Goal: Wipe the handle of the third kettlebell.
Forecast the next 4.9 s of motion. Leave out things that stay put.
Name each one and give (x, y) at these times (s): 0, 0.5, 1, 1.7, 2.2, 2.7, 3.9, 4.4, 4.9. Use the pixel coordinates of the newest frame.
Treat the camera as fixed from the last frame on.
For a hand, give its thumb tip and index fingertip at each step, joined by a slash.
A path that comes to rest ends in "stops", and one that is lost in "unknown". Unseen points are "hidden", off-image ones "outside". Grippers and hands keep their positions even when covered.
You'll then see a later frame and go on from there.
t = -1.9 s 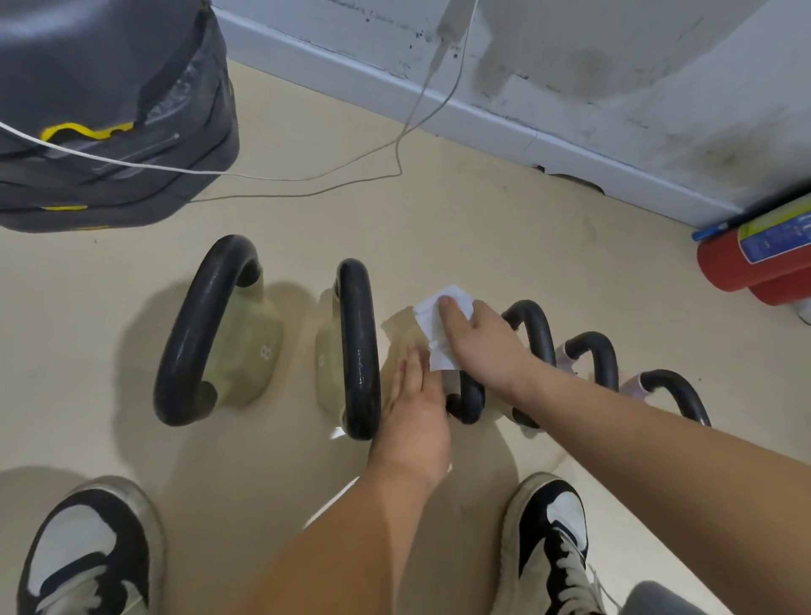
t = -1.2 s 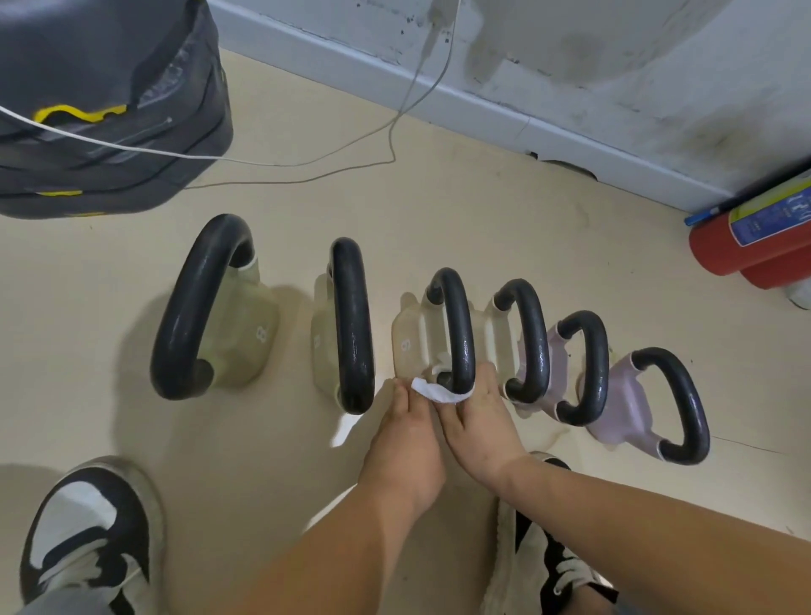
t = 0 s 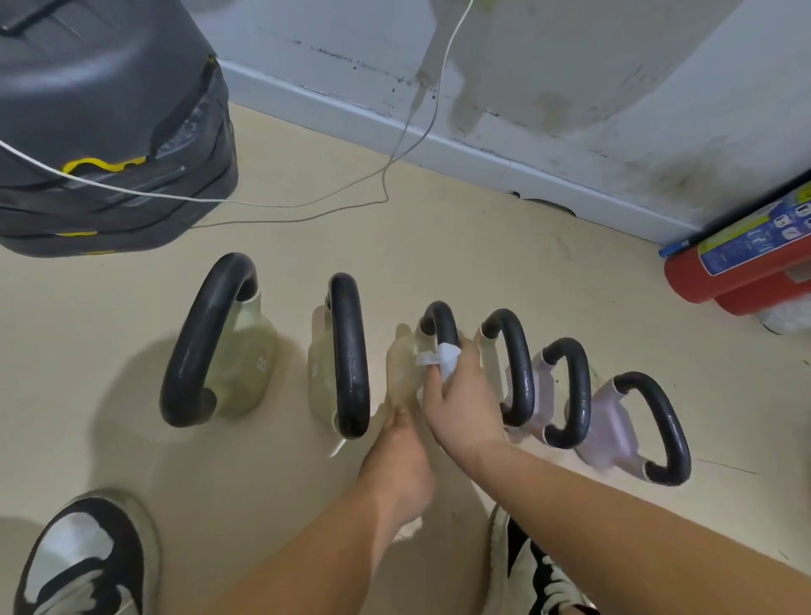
white wet wipe: (444, 359) (465, 452) (477, 436) (477, 359) (485, 335) (487, 326) (458, 353) (444, 327) (435, 290)
left hand: (417, 455)/(411, 406) (412, 465)/(418, 441) (446, 418)/(431, 439) (464, 402)/(481, 365) (473, 347)/(472, 350) (447, 304)/(450, 313) (425, 310)/(431, 294) (474, 372)/(486, 330) (446, 299)/(454, 302)
right hand: (433, 363)/(446, 347) (468, 480)/(466, 481) (480, 431)/(458, 428) (466, 361)/(468, 366) (510, 319)/(468, 347) (488, 345)/(497, 331) (476, 355)/(489, 298) (461, 357)/(461, 362) (448, 278)/(421, 307)

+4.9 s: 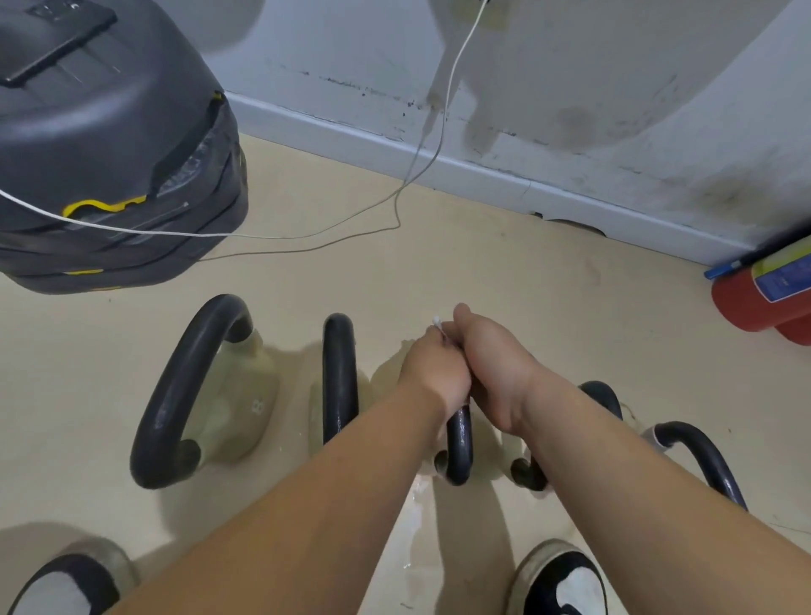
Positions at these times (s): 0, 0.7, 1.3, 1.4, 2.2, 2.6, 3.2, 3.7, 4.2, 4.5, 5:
white wet wipe: (441, 330) (456, 377) (462, 354) (457, 366) (457, 401) (461, 474) (457, 461) (457, 457) (452, 491) (443, 528) (447, 494)
left hand: (453, 341)/(464, 342) (463, 391)/(472, 385) (453, 335)/(461, 343) (451, 340)/(450, 353) (461, 415)/(465, 382) (452, 498)/(458, 443) (447, 488)/(459, 442) (441, 483)/(451, 478) (447, 516)/(454, 495) (441, 597)/(454, 565) (430, 499)/(420, 515)
right hand: (455, 318)/(426, 348) (464, 352)/(450, 383) (467, 322)/(427, 354) (478, 310)/(430, 350) unknown

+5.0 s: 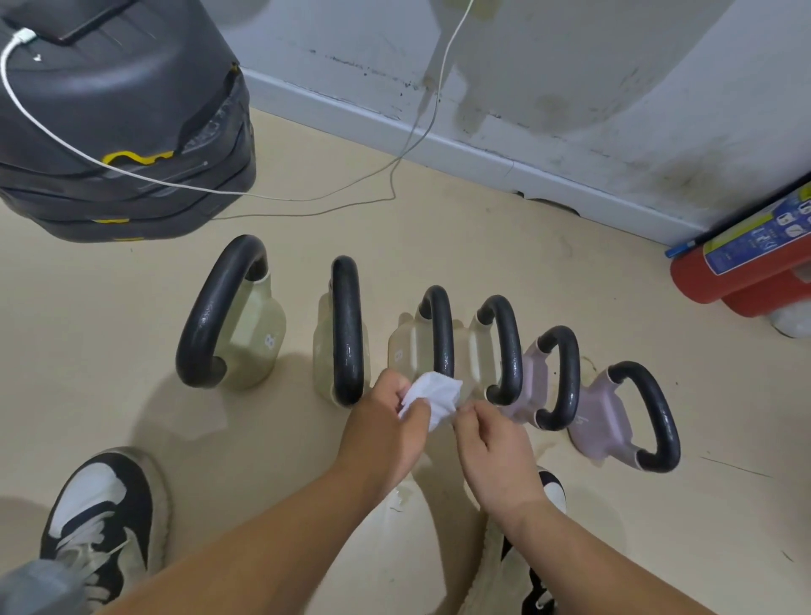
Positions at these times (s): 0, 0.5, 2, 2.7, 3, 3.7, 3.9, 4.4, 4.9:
white wet wipe: (432, 397) (444, 364) (440, 393) (431, 435) (429, 386) (444, 400) (441, 396) (434, 377) (514, 396)
left hand: (418, 402)/(410, 409) (431, 374)/(442, 394) (422, 389)/(442, 389) (427, 437)/(438, 448) (413, 383)/(431, 371) (448, 411)/(450, 401) (442, 408)/(447, 393) (416, 378)/(424, 366) (526, 335)/(505, 343)
right hand: (466, 407)/(463, 440) (455, 372)/(440, 400) (441, 409)/(427, 380) (434, 453)/(437, 471) (452, 407)/(437, 407) (465, 431)/(453, 438) (452, 425)/(427, 402) (450, 429)/(427, 425) (543, 417)/(488, 365)

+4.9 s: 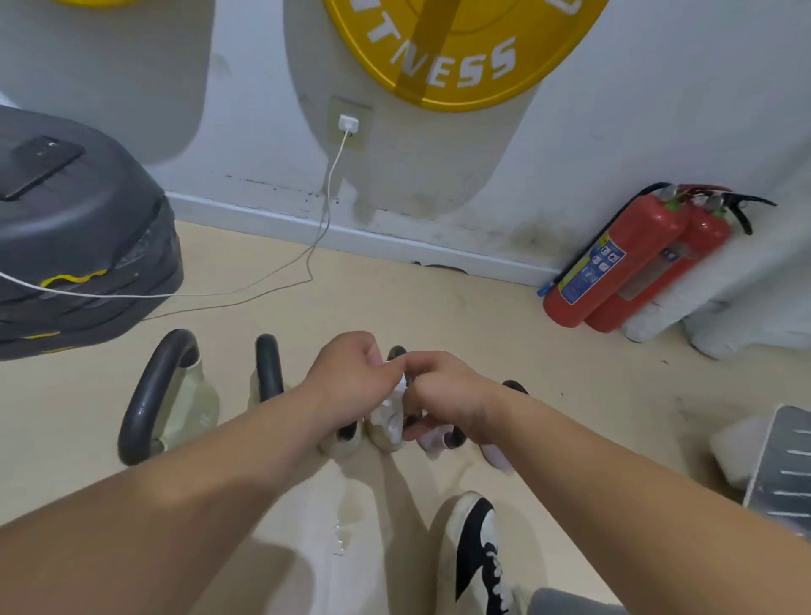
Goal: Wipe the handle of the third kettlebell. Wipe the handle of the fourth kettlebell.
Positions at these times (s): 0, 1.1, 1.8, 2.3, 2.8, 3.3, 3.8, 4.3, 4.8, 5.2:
white wet wipe: (390, 408) (417, 371) (402, 347) (392, 345) (405, 342) (397, 345) (389, 348) (405, 380) (419, 355) (403, 404)
left hand: (392, 365)/(378, 372) (394, 347)/(393, 351) (381, 353)/(393, 350) (379, 362)/(384, 366) (397, 425)/(398, 396) (397, 437)/(389, 393) (390, 441)/(387, 388) (405, 448)/(391, 404) (389, 472)/(384, 428) (399, 466)/(395, 427)
right hand: (409, 418)/(373, 391) (430, 346)/(428, 333) (396, 379)/(401, 379) (392, 357)/(399, 352) (398, 370)/(385, 354) (393, 365)/(387, 364) (390, 341)/(391, 331) (396, 383)/(397, 370) (399, 364)/(411, 356) (402, 404)/(413, 378)

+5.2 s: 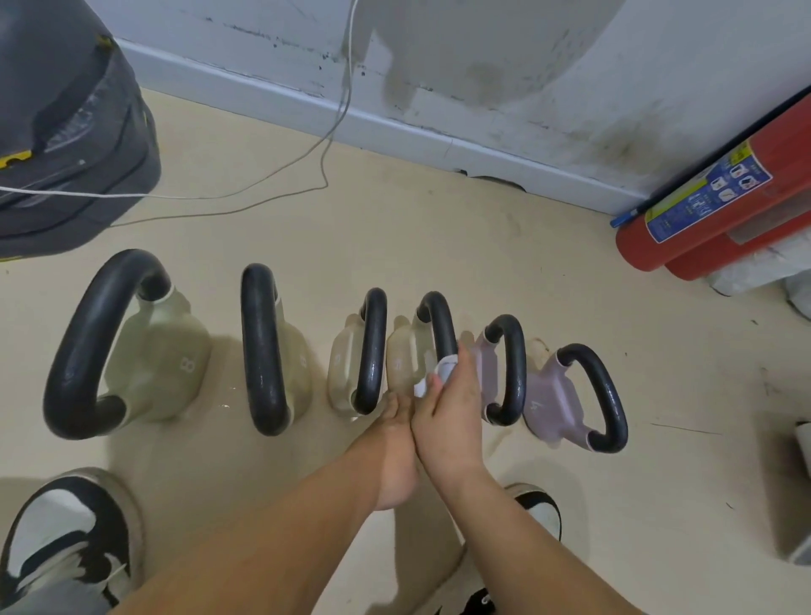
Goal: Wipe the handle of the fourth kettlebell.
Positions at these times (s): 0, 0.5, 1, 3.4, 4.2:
white wet wipe: (437, 373) (444, 419) (463, 440) (437, 283) hidden
left hand: (426, 450)/(423, 396) (405, 444)/(412, 393) (472, 402)/(470, 416) (430, 296)/(415, 252) (444, 294)/(446, 299)
right hand: (436, 374)/(452, 339) (427, 437)/(428, 451) (469, 485)/(415, 429) (422, 287)/(446, 255) (440, 251)/(418, 299)

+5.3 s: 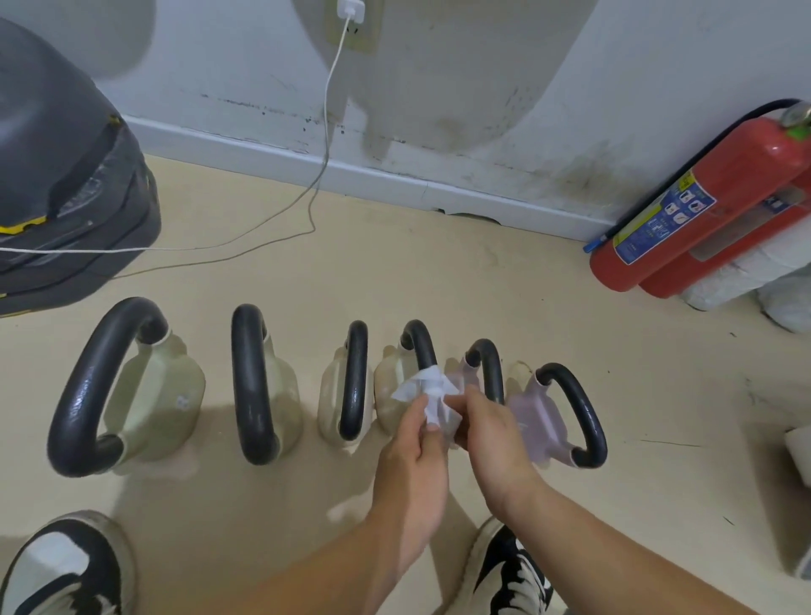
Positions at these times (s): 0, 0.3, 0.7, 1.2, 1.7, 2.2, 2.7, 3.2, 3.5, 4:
white wet wipe: (431, 396) (431, 375) (432, 412) (431, 424) (443, 451) (434, 419) (424, 442) (435, 485) (425, 418) (445, 421)
left hand: (429, 424)/(438, 398) (435, 378)/(439, 368) (431, 417)/(445, 417) (435, 440)/(446, 454) (437, 473)/(443, 473) (422, 414)/(423, 411) (414, 449)/(412, 463) (418, 448)/(428, 479) (404, 400)/(407, 408) (438, 431)/(442, 435)
right hand: (459, 397)/(449, 428) (452, 374)/(416, 386) (440, 426)/(409, 422) (433, 439)/(406, 448) (455, 452)/(463, 465) (441, 444)/(423, 446) (425, 482)/(411, 482) (440, 451)/(438, 467) (459, 422)/(453, 440) (466, 400)/(458, 414)

